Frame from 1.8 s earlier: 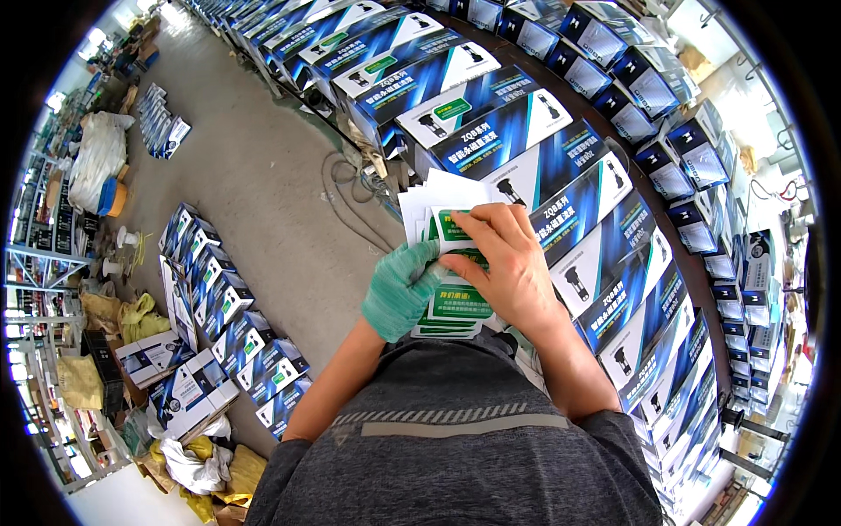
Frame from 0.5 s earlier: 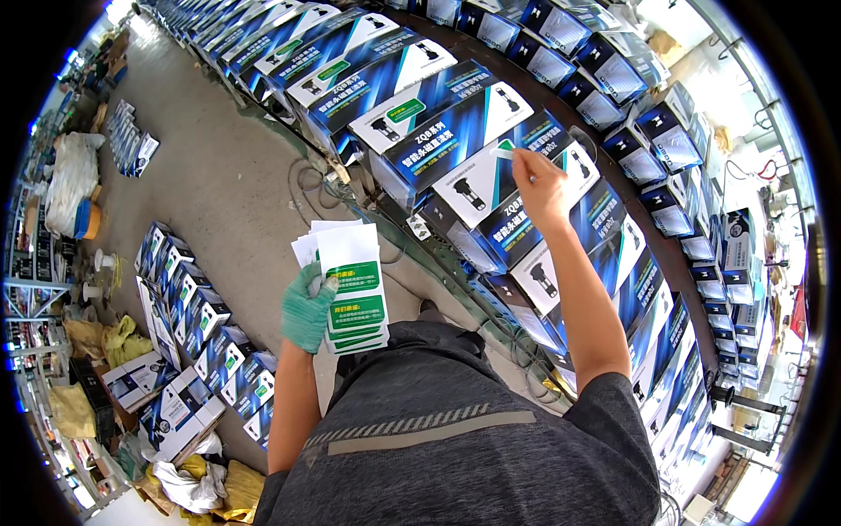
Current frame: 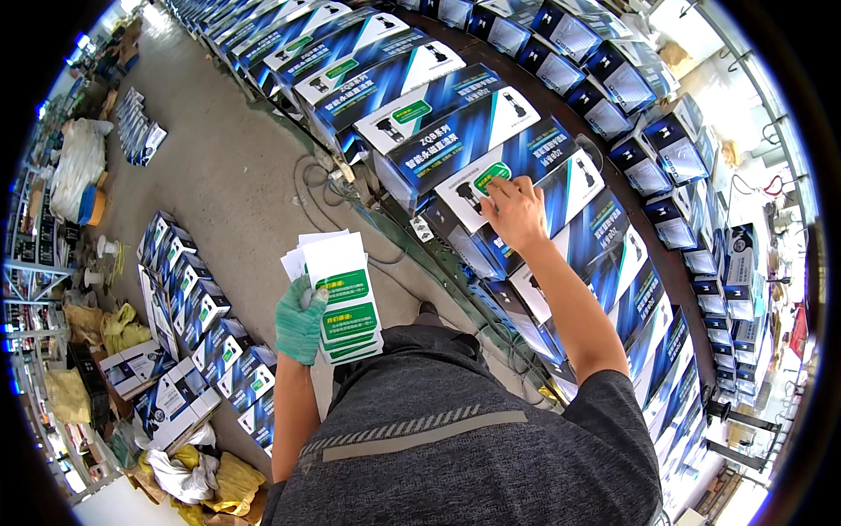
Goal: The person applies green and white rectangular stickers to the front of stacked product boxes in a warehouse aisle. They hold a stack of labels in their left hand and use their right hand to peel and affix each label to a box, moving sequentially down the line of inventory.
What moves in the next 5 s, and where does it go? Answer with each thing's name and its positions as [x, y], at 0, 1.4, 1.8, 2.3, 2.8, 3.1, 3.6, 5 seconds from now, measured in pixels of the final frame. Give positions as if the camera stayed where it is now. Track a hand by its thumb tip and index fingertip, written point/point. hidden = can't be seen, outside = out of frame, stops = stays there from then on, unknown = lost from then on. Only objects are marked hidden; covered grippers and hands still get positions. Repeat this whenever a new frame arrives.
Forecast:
stack of label sheets: [339, 296] [434, 283] [427, 310] [438, 344] [452, 341] [441, 333] [425, 350] [475, 335]
green and white sticker: [342, 287] [443, 306] [434, 341] [434, 377] [456, 375] [556, 324] [555, 253] [561, 262]
green and white sticker: [348, 322] [471, 337] [457, 378] [449, 416] [482, 407] [482, 380] [470, 395] [539, 409]
left hand: [324, 291]/[322, 279] [403, 268]/[412, 261] [404, 310]/[411, 296] [420, 336]/[430, 329] [439, 327]/[445, 316] [419, 323]/[419, 311] [402, 347]/[401, 334] [459, 322]/[455, 309]
right hand: [490, 198]/[491, 190] [466, 319]/[453, 271] [456, 338]/[448, 307] [457, 384]/[449, 376] [489, 382]/[483, 385] [574, 302]/[573, 293] [558, 246]/[555, 234] [529, 392]/[530, 365]

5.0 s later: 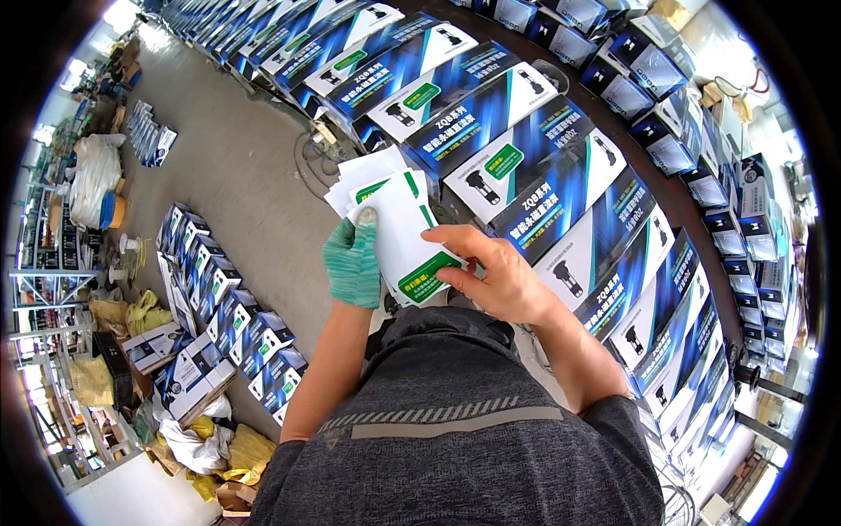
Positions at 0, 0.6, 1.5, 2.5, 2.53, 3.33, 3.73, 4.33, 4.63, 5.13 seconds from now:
stack of label sheets: [397, 230] [413, 233] [408, 238] [406, 249] [407, 249] [451, 261] [483, 316] [514, 393] [532, 403] [580, 407]
green and white sticker: [428, 277] [432, 290] [432, 300] [584, 254] stops
green and white sticker: hidden hidden hidden hidden hidden hidden [495, 303] [529, 403] [576, 401] [613, 406]
green and white sticker: hidden hidden hidden hidden hidden hidden [488, 325] [524, 403] [560, 400] [589, 402]
green and white sticker: hidden hidden hidden hidden hidden hidden [490, 362] [515, 429] [543, 428] [576, 426]
left hand: [370, 212]/[376, 207] [390, 217]/[398, 210] [389, 223]/[395, 217] [377, 232]/[380, 224] [378, 232]/[381, 224] [420, 241]/[419, 230] [464, 318]/[464, 310] [502, 404]/[479, 351] [515, 400]/[492, 359] [572, 405]/[573, 385]
right hand: [443, 277]/[432, 237] [458, 286]/[448, 269] [456, 299]/[447, 292] [591, 250]/[589, 237] [589, 251]/[587, 237] [579, 255]/[585, 231] [572, 309]/[575, 305] [526, 416]/[519, 395] [565, 410]/[565, 398] [602, 413]/[615, 397]

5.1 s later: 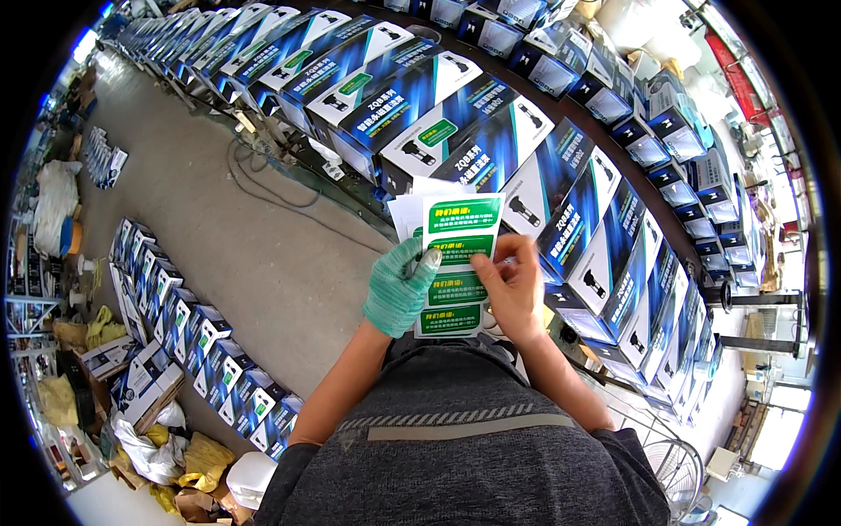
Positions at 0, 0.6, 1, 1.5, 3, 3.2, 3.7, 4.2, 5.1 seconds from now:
stack of label sheets: [449, 259] [498, 284] [508, 290] [499, 286] [408, 296] [419, 288] [473, 272] [494, 279] [497, 286]
green and white sticker: [463, 214] [515, 251] [532, 255] [520, 249] [538, 184] stops
green and white sticker: [460, 251] hidden hidden hidden [412, 282] [423, 274] [480, 259] [504, 273] [514, 307]
green and white sticker: [456, 288] [505, 316] [514, 319] [506, 314] [417, 316] [429, 308] [480, 293] [503, 305] [517, 325]
left hand: [438, 257]/[438, 240] [500, 281]/[499, 261] [517, 287]/[515, 264] [506, 280]/[504, 260] [394, 288]/[390, 275] [407, 280]/[402, 266] [457, 265]/[452, 253] [480, 270]/[472, 253] [485, 268]/[484, 267]
right hand: [479, 260]/[491, 239] [514, 273]/[519, 252] [534, 270]/[535, 262] [524, 264]/[522, 254] [534, 213]/[526, 192] [538, 185]/[538, 163] [503, 263]/[506, 254] [519, 274]/[531, 256] [540, 297]/[535, 289]

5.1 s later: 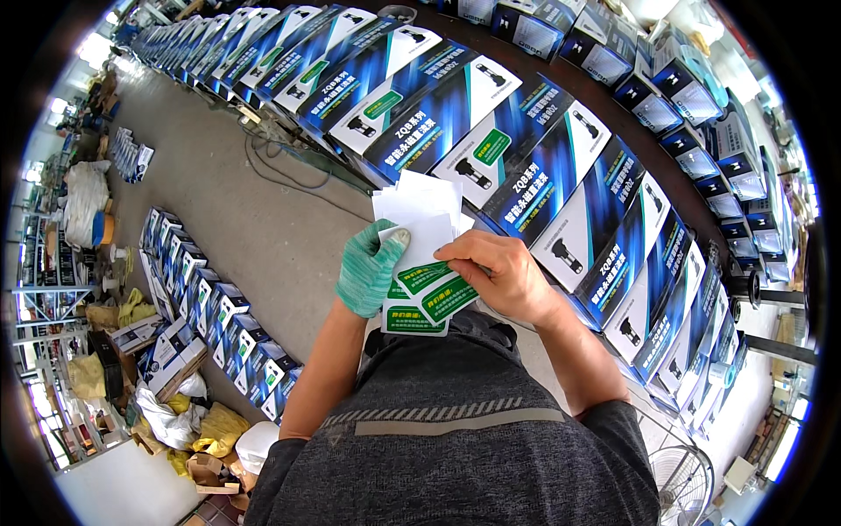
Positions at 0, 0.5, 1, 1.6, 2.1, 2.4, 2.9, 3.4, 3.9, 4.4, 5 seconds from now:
stack of label sheets: [423, 254] [428, 255] [425, 249] [411, 251] [417, 254] [429, 254] [487, 262] [498, 340] [512, 375] [543, 370] [526, 352]
green and white sticker: [424, 275] [426, 277] [431, 266] [589, 225] [582, 225] stops
green and white sticker: [448, 297] [450, 300] [453, 296] [435, 291] [441, 298] [452, 301] [523, 302] [519, 389] [528, 429] [561, 423] [625, 427]
left hand: [404, 234]/[412, 233] [410, 235]/[417, 238] [410, 221]/[419, 221] [385, 225]/[391, 224] [391, 234]/[391, 225] [402, 234]/[403, 227] [463, 239]/[460, 230] [485, 316]/[486, 307] [500, 354]/[501, 342] [536, 353]/[534, 341] [511, 336]/[506, 326]
right hand: [456, 265]/[443, 254] [459, 265]/[450, 253] [469, 265]/[457, 257] [594, 214]/[591, 201] [586, 221]/[586, 202] [564, 279]/[565, 234] [545, 283]/[544, 267] [536, 390]/[528, 377] [550, 432]/[544, 429] [586, 423]/[581, 421] [640, 399]/[643, 400]

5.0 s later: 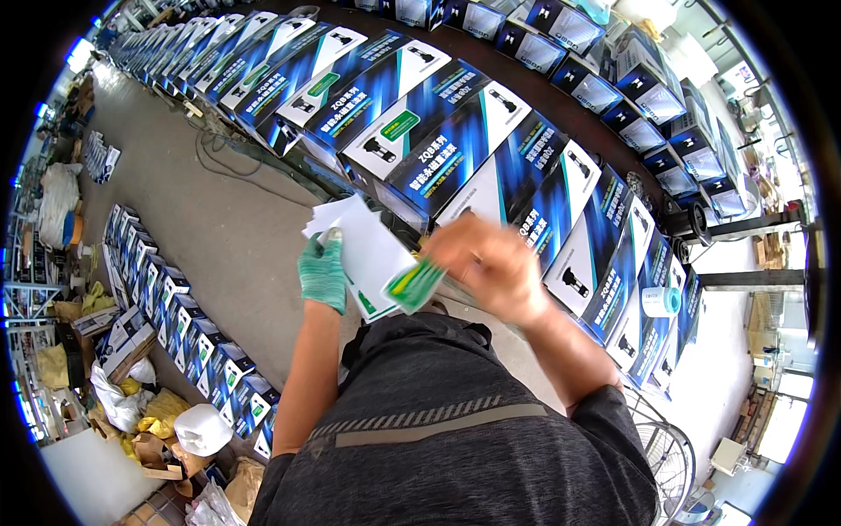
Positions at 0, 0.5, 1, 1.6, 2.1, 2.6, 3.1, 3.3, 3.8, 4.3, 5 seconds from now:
stack of label sheets: [361, 256] [346, 275] [349, 275] [418, 259] [469, 280] [464, 331] [464, 356] [484, 359] [529, 361] [538, 371] [524, 371]
green and white sticker: [415, 283] [494, 192] stops
green and white sticker: hidden hidden hidden hidden [480, 268] [476, 325] [510, 336] [515, 341] [560, 361] [570, 373] [574, 351]
green and white sticker: hidden hidden hidden hidden [477, 306] [478, 353] [504, 361] [508, 367] hidden hidden [532, 373]
left hand: [336, 233]/[337, 229] [314, 259]/[314, 249] [315, 260]/[317, 252] [391, 244]/[391, 234] [464, 286]/[450, 266] [458, 344]/[403, 285] [452, 362]/[454, 342] [464, 366]/[472, 352] [529, 377]/[529, 360] [547, 382]/[543, 366] [524, 375]/[513, 354]
right hand: [446, 254]/[441, 248] [498, 188]/[493, 174] [487, 243]/[483, 209] [453, 262]/[461, 257] [505, 285]/[494, 276] [490, 350]/[488, 336] [518, 362]/[510, 353] [522, 368]/[515, 364] [550, 385]/[561, 360] [566, 387]/[566, 374] [584, 330]/[570, 333]

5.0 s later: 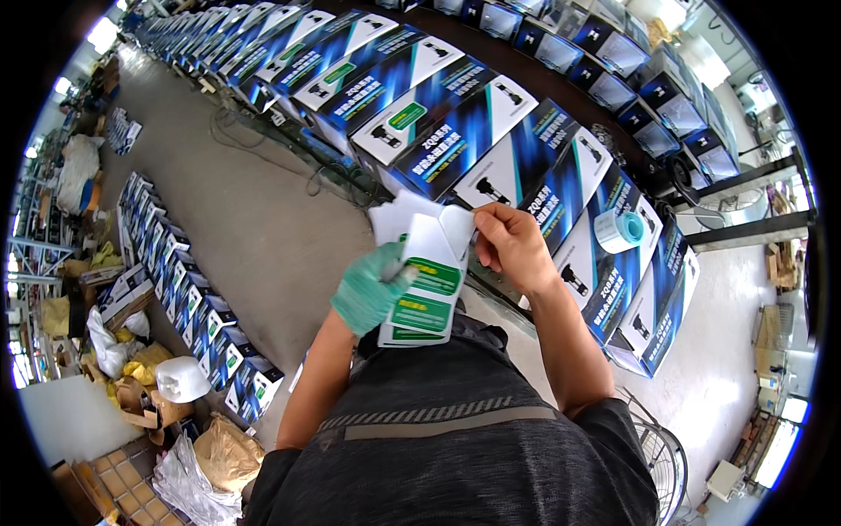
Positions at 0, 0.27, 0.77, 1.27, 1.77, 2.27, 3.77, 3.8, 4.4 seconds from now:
stack of label sheets: [420, 272] [380, 283] [375, 282] [390, 257] [401, 248] [406, 247] [429, 247] [429, 247] [428, 260]
green and white sticker: [456, 230] [525, 162] [510, 167] stops
green and white sticker: [431, 276] [385, 272] [378, 273] [393, 246] [413, 261] [412, 269] [434, 280] [434, 280] [439, 297]
left hand: [417, 273]/[410, 253] [370, 273]/[370, 259] [360, 276]/[360, 263] [372, 253]/[371, 240] [378, 233]/[387, 226] [393, 239]/[399, 235] [416, 245]/[419, 236] stops
right hand: [478, 217]/[467, 226] [537, 172]/[533, 169] [512, 188]/[509, 178] [482, 180]/[487, 167] [439, 254]/[441, 227] [441, 261]/[427, 245] [464, 277]/[456, 258] [464, 278]/[455, 259] [470, 299]/[466, 292]

